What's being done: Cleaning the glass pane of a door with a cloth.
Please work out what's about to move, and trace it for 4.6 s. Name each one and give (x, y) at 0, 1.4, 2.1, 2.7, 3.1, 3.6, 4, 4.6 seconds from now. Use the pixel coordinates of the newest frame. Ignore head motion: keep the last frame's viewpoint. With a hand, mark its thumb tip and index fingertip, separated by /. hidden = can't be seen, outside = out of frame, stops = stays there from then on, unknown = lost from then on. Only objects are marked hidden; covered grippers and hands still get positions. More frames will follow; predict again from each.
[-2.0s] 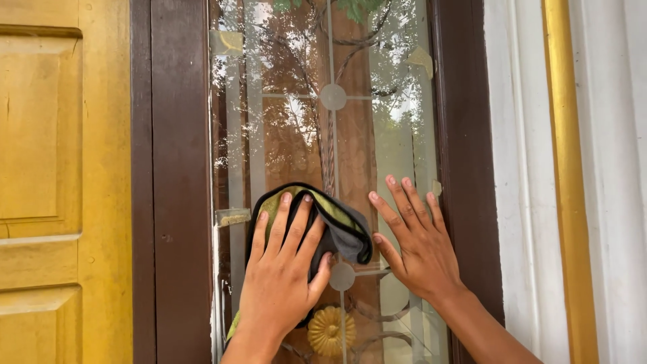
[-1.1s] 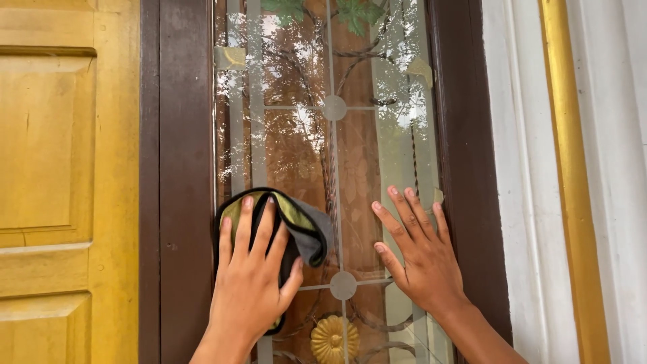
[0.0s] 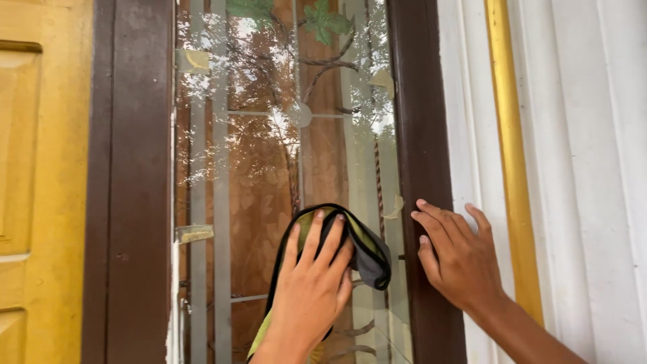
yellow-green and gray cloth with black trim: (323, 268) (385, 278) (408, 277) (383, 233) (342, 242) (266, 237) (235, 278) (237, 305)
left hand: (346, 271)/(343, 241) (404, 282)/(394, 242) (447, 276)/(440, 243) (412, 241)/(409, 203) (369, 250)/(367, 211) (292, 246)/(286, 205) (216, 238)/(235, 212) (249, 277)/(256, 232)
right hand: (427, 238)/(422, 211) (449, 238)/(443, 205) (457, 249)/(459, 209) (447, 256)/(455, 213) (444, 256)/(448, 216) (333, 283)/(328, 241) (295, 259)/(283, 221) (296, 306)/(274, 279)

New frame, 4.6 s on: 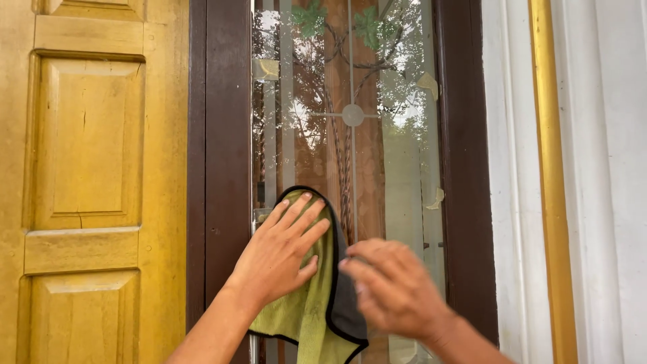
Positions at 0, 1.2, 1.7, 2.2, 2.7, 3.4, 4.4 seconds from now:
yellow-green and gray cloth with black trim: (308, 278) (357, 215) (288, 220) (287, 266) (290, 297) (292, 334) (310, 230)
left hand: (318, 256)/(322, 218) (236, 234)/(236, 198) (231, 234)/(229, 197) (233, 237)/(228, 205) (221, 241)/(232, 199) (232, 235)/(232, 199) (229, 237)/(230, 200)
right hand: (362, 281)/(347, 257) (328, 195)/(329, 171) (257, 199)/(256, 160) (261, 241)/(256, 204) (261, 287)/(259, 246) (263, 352)/(261, 312) (275, 214)/(275, 171)

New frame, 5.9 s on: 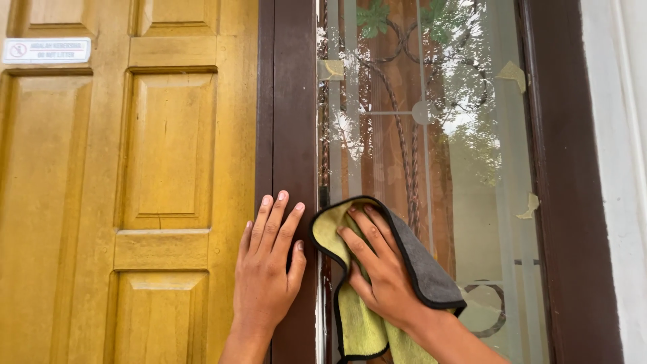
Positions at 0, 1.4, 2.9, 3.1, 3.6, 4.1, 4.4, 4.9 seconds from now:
yellow-green and gray cloth with black trim: (382, 283) (315, 277) (331, 343) (354, 331) (502, 270) (540, 321) (555, 288) (590, 269)
left hand: (296, 242)/(298, 204) (280, 279)/(289, 241) (308, 326)/(276, 289) (333, 307)/(303, 274) (479, 272)/(455, 226) (539, 324)/(518, 274) (553, 297)/(533, 248) (584, 278)/(565, 229)
right hand: (354, 262)/(340, 222) (280, 241)/(276, 203) outside/(354, 325) (403, 339)/(384, 298) (523, 253)/(524, 219) (551, 308)/(558, 275) (562, 275)/(570, 235) (595, 260)/(598, 225)

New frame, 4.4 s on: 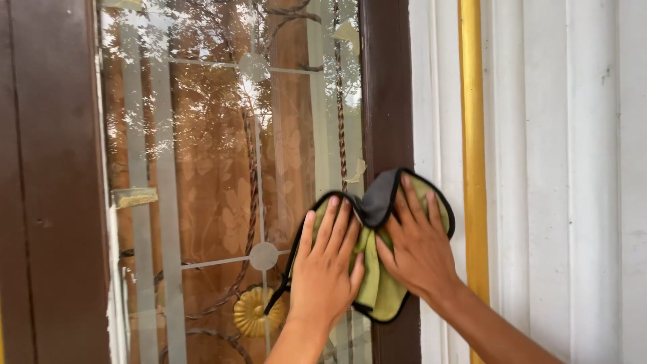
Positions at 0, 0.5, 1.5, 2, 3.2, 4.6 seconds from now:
yellow-green and gray cloth with black trim: (369, 246) (393, 226) (267, 294) (249, 288) (239, 251) (242, 299)
left hand: (364, 255)/(354, 213) (387, 235)/(376, 194) (239, 288)/(219, 251) (217, 287)/(200, 247) (189, 252)/(173, 212) (183, 270)/(176, 238)
right hand: (377, 233)/(386, 198) (400, 218)/(404, 189) (301, 284)/(300, 238) (285, 274)/(284, 237) (261, 232)/(259, 193) (247, 290)/(241, 244)

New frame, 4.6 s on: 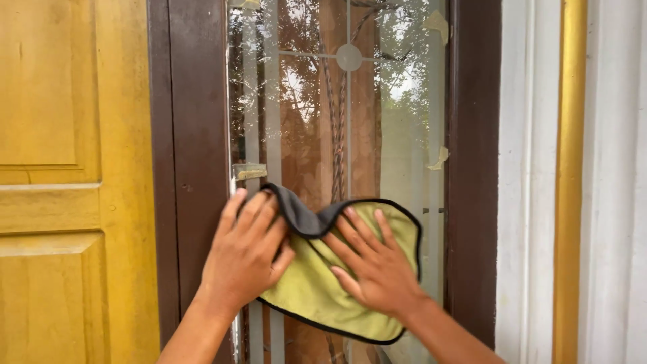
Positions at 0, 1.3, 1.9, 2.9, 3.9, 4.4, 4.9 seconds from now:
yellow-green and gray cloth with black trim: (334, 268) (335, 246) (303, 245) (400, 259) (420, 234) (432, 235) (356, 228)
left hand: (287, 237)/(281, 209) (307, 215)/(287, 170) (314, 207)/(299, 152) (427, 232)/(433, 185) (437, 197)/(444, 146) (446, 198)/(450, 150) (376, 197)/(376, 144)
right hand: (334, 261)/(330, 220) (354, 247)/(349, 204) (449, 206)/(458, 177) (483, 202)/(486, 165) (486, 199)/(488, 163) (490, 201)/(490, 165) (484, 203)/(486, 167)

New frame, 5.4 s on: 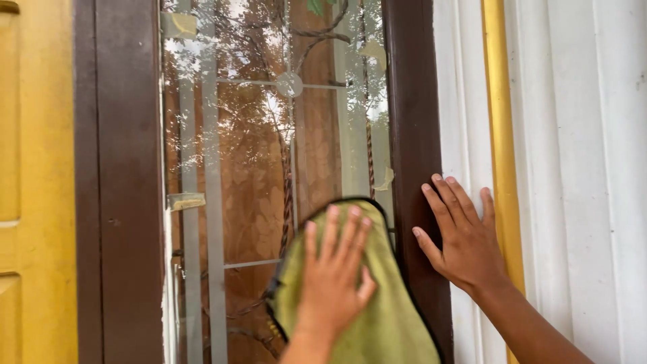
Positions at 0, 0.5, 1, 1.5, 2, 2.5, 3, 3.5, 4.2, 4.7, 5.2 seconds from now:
yellow-green and gray cloth with black trim: (349, 293) (285, 267) (324, 275) (287, 276) (348, 293) (316, 280) (349, 290) (332, 272) (289, 267) (341, 280) (350, 284)
left hand: (363, 266)/(360, 216) (305, 239)/(305, 187) (354, 234)/(346, 184) (321, 247)/(323, 196) (365, 268)/(376, 219) (332, 254)/(339, 205) (371, 263)/(385, 215) (349, 237)/(349, 190) (311, 230)/(313, 179) (348, 244)/(346, 197) (357, 250)/(357, 202)
right hand: (418, 227)/(426, 186) (415, 235)/(427, 194) (409, 244)/(411, 204) (409, 244)/(410, 205) (419, 238)/(415, 204) (419, 239)/(414, 204) (422, 239)/(419, 204) (423, 240)/(419, 207) stops

